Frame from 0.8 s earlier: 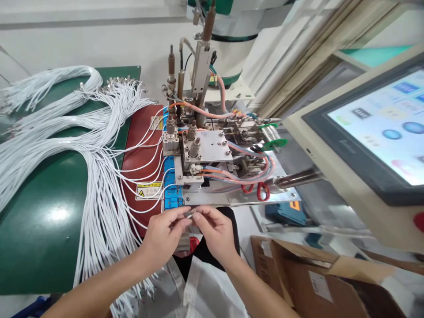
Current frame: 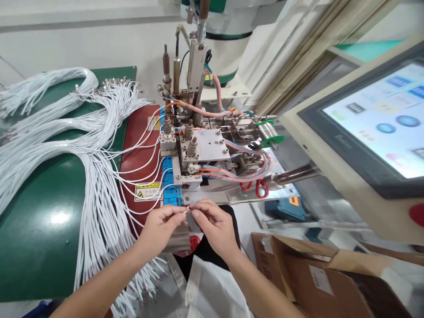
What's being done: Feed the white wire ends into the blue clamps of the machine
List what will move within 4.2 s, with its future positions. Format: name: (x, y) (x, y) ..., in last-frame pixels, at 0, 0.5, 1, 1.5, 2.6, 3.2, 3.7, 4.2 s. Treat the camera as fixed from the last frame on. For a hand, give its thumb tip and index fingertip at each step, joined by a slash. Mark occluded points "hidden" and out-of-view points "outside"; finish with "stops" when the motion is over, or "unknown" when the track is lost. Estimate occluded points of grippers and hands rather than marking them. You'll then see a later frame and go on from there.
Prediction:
white wire: (184, 211) (183, 211) (181, 210) (181, 212) (181, 210) (173, 204) stops
left hand: (185, 215)/(189, 212) (185, 214)/(186, 217) (181, 213)/(183, 216) (177, 217)/(179, 223) (179, 214)/(183, 216) (164, 206)/(171, 207) stops
right hand: (195, 211)/(190, 211) (192, 211)/(189, 217) (188, 211)/(186, 215) (187, 213)/(189, 221) (187, 210)/(186, 217) (187, 203)/(188, 210) (189, 198)/(184, 202) (187, 199)/(188, 206)

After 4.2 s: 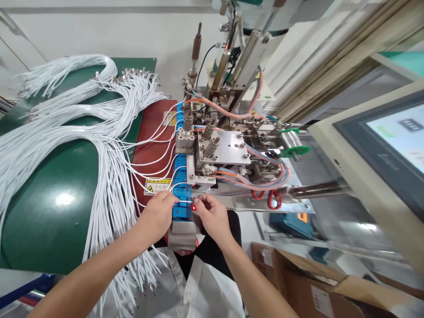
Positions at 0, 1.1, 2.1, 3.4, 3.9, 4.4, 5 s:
white wire: (183, 201) (172, 186) stops
white wire: hidden (157, 247) (196, 213) (192, 208) (190, 207) (190, 218) (190, 206)
left hand: (171, 203)/(180, 203) (151, 250)/(147, 257) (194, 216)/(203, 202) (191, 209)/(192, 211) (188, 209)/(190, 209) (186, 218)/(190, 227) (186, 209)/(190, 209)
right hand: (197, 198)/(197, 205) (219, 196)/(212, 208) (201, 221)/(188, 218) (198, 206)/(196, 210) (197, 209)/(194, 210) (196, 217)/(195, 223) (198, 206)/(196, 208)

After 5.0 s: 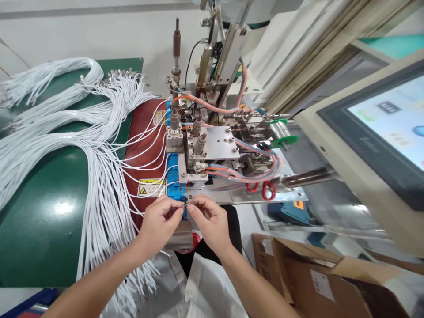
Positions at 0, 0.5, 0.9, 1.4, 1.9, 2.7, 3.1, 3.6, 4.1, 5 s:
right hand: (191, 205)/(190, 207) (191, 208)/(190, 213) (190, 208)/(189, 216) (192, 209)/(191, 215) (195, 209)/(194, 213) (194, 203)/(193, 208) (191, 208)/(191, 216) (193, 207)/(192, 212) stops

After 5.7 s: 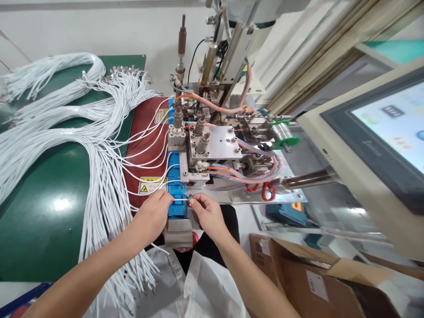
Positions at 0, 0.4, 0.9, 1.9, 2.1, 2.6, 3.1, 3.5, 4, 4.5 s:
white wire: (178, 200) (178, 199) (178, 200) (166, 186) stops
white wire: hidden hidden hidden (191, 218) (195, 215) (188, 211) (186, 210) stops
left hand: (168, 201)/(175, 203) (167, 201)/(175, 203) (165, 205)/(174, 204) (179, 222)/(186, 218) (192, 218)/(198, 205) (187, 212)/(196, 205) (184, 211)/(190, 211) (186, 209)/(190, 211) (183, 211)/(189, 211) (183, 210)/(186, 210)
right hand: (190, 200)/(192, 206) (192, 194)/(191, 204) (190, 193)/(194, 206) (221, 212)/(206, 212) (203, 212)/(200, 209) (198, 215)/(190, 215) (195, 208)/(191, 210) (194, 206)/(192, 210) (192, 207)/(193, 213) (191, 206)/(187, 214)

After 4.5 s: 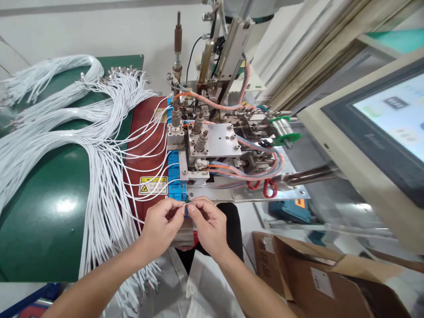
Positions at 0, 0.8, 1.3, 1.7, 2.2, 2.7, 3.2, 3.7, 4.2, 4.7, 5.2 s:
white wire: (184, 206) (179, 201) (178, 199) (178, 198) (177, 199) (166, 185) stops
white wire: hidden hidden hidden hidden hidden hidden (191, 215) (189, 210) (189, 210) (188, 210) (187, 206)
left hand: (183, 209)/(186, 209) (169, 203)/(178, 202) (168, 200)/(177, 200) stops
right hand: (191, 205)/(187, 213) (194, 198)/(192, 204) (191, 197)/(192, 204) (190, 192)/(192, 204) (194, 190)/(197, 203) (212, 190)/(207, 203) (213, 210)/(204, 208) (199, 210)/(197, 206) (200, 209)/(194, 206) (194, 209)/(191, 212) (193, 204)/(192, 209)

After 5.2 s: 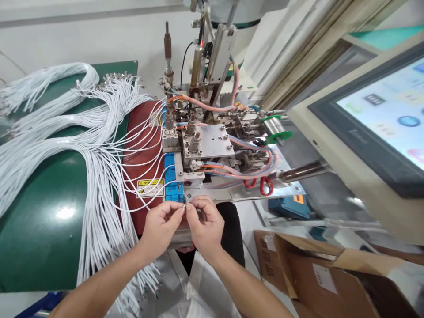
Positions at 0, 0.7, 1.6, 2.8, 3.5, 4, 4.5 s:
white wire: (184, 207) (183, 210) (182, 206) (177, 201) (176, 200) (175, 199) (163, 190)
left hand: (184, 209)/(186, 212) (179, 214)/(184, 219) (181, 209)/(182, 210) (168, 201)/(174, 203) (167, 200)/(172, 203) (169, 202)/(173, 199) unknown
right hand: (190, 205)/(189, 210) (189, 209)/(188, 214) (186, 204)/(186, 209) (190, 199)/(189, 205) (188, 193)/(190, 205) (193, 189)/(195, 202) (211, 192)/(207, 205)

